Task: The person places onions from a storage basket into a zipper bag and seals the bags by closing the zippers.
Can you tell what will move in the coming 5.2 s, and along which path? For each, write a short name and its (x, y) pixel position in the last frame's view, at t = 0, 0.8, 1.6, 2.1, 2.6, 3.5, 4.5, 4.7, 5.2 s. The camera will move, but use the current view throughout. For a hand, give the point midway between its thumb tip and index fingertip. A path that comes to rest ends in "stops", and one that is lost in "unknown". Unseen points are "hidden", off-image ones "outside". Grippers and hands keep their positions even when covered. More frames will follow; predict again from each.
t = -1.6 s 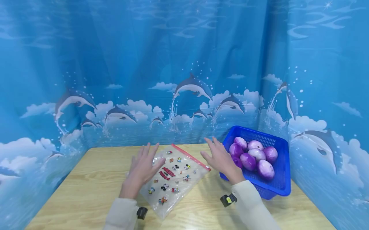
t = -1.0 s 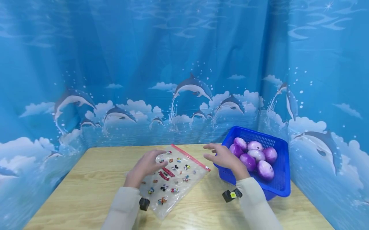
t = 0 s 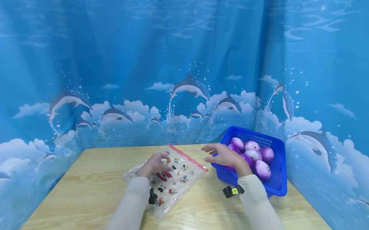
clear zipper bag with cartoon print: (165, 178) (167, 178) (165, 174) (163, 170) (161, 169) (160, 171) (161, 174) (161, 172) (161, 171)
left hand: (170, 165) (173, 173) (167, 170) (160, 164) (154, 162) (153, 167) (151, 169) (152, 167) (151, 165)
right hand: (202, 155) (201, 155) (203, 155) (204, 155) (205, 154) (207, 155) (211, 153) (208, 153) (201, 153)

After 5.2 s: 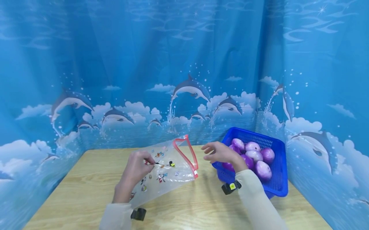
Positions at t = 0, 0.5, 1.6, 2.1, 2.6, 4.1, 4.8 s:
clear zipper bag with cartoon print: (163, 171) (163, 170) (174, 174) (175, 177) (173, 177) (173, 163) (170, 166)
left hand: (153, 165) (155, 164) (181, 147) (191, 157) (184, 153) (166, 142) (170, 146)
right hand: (202, 154) (195, 159) (193, 157) (193, 156) (193, 156) (193, 167) (193, 162)

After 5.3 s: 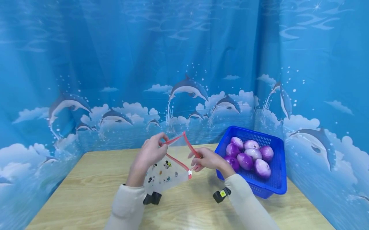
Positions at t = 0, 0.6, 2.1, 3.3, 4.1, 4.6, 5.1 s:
clear zipper bag with cartoon print: (167, 165) (167, 167) (167, 176) (168, 178) stops
left hand: (168, 145) (167, 146) (164, 157) (167, 158) stops

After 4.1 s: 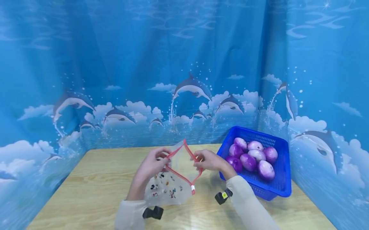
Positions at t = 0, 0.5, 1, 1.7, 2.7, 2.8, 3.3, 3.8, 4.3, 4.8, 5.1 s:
dark purple onion: (234, 164) (234, 164) (234, 164) (234, 164) (234, 164) (234, 164) (234, 164) (234, 164) (233, 163) (232, 161) (232, 156)
right hand: (192, 164) (192, 163) (199, 156) (212, 150) (230, 156) (230, 157) (230, 160) (230, 162) (229, 163) (229, 158) (229, 153)

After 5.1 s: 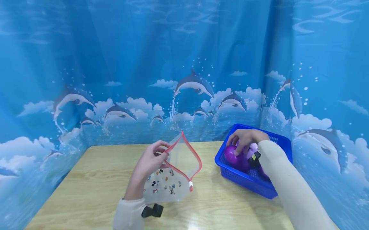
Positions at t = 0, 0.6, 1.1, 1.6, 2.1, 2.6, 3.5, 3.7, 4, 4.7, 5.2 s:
dark purple onion: (234, 155) (230, 146) (224, 143) (213, 143) (203, 145) (194, 149) (188, 150) (188, 150) (166, 169) stops
left hand: (170, 151) (170, 151) (170, 151) (170, 151) (169, 151) (169, 150) (167, 148) (166, 147) stops
right hand: (231, 151) (227, 142) (220, 138) (209, 140) (198, 143) (189, 147) (182, 149) (181, 147) (179, 143) (193, 139) (204, 140)

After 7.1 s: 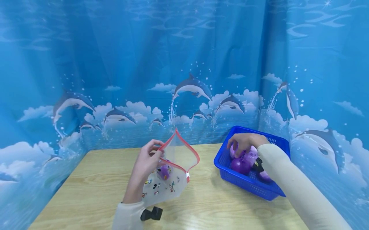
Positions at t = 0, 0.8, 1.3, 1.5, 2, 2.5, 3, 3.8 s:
dark purple onion: (240, 166) (240, 166) (239, 166) (239, 166) (239, 166) (240, 164) (239, 155) (224, 145)
right hand: (231, 155) (240, 160) (238, 162) (236, 163) (235, 163) (237, 162) (234, 154) (221, 142)

